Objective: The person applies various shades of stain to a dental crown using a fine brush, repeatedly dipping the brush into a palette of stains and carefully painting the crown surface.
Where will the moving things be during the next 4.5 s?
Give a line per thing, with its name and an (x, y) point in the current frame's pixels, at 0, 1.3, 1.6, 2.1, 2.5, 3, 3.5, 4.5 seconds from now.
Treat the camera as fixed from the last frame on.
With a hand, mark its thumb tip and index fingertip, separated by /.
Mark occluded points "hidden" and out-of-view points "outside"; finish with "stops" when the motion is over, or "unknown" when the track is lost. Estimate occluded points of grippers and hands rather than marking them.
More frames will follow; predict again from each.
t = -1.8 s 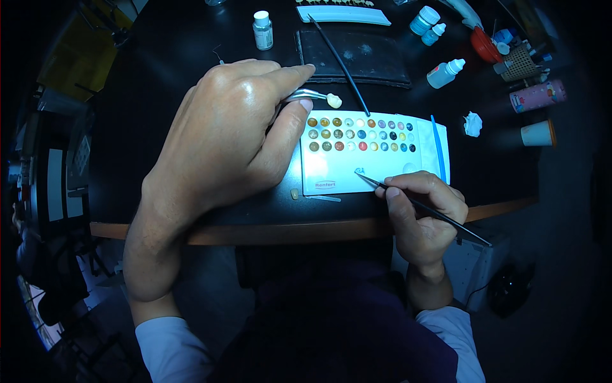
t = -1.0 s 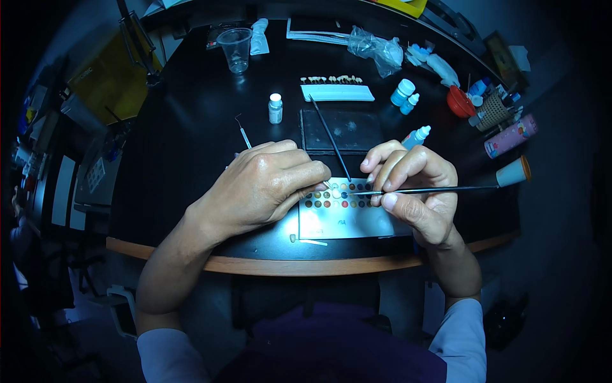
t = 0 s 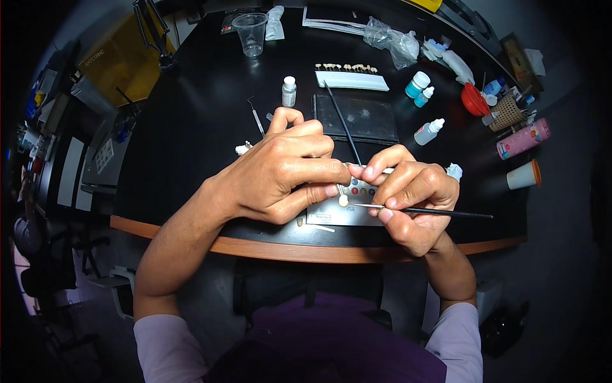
left hand: (328, 192)/(342, 181) (329, 196)/(342, 182) (330, 197)/(343, 183) (328, 197)/(343, 182) (329, 198)/(343, 183) (329, 195)/(344, 182) (330, 198)/(344, 184) (324, 207)/(345, 185)

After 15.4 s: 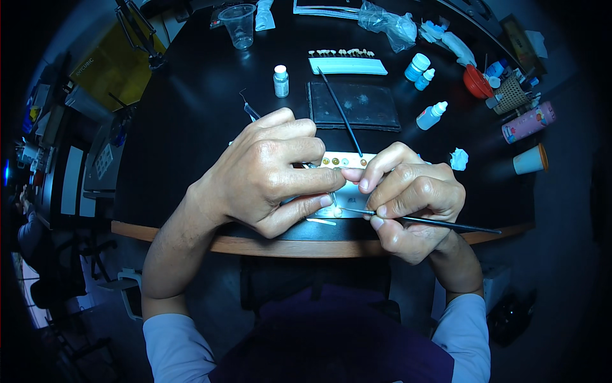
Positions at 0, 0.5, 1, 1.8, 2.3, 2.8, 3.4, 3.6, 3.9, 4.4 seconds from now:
left hand: (319, 199)/(330, 183) (317, 198)/(331, 182) (316, 200)/(341, 176) (315, 199)/(341, 177) (315, 201)/(340, 178) (317, 201)/(327, 186) stops

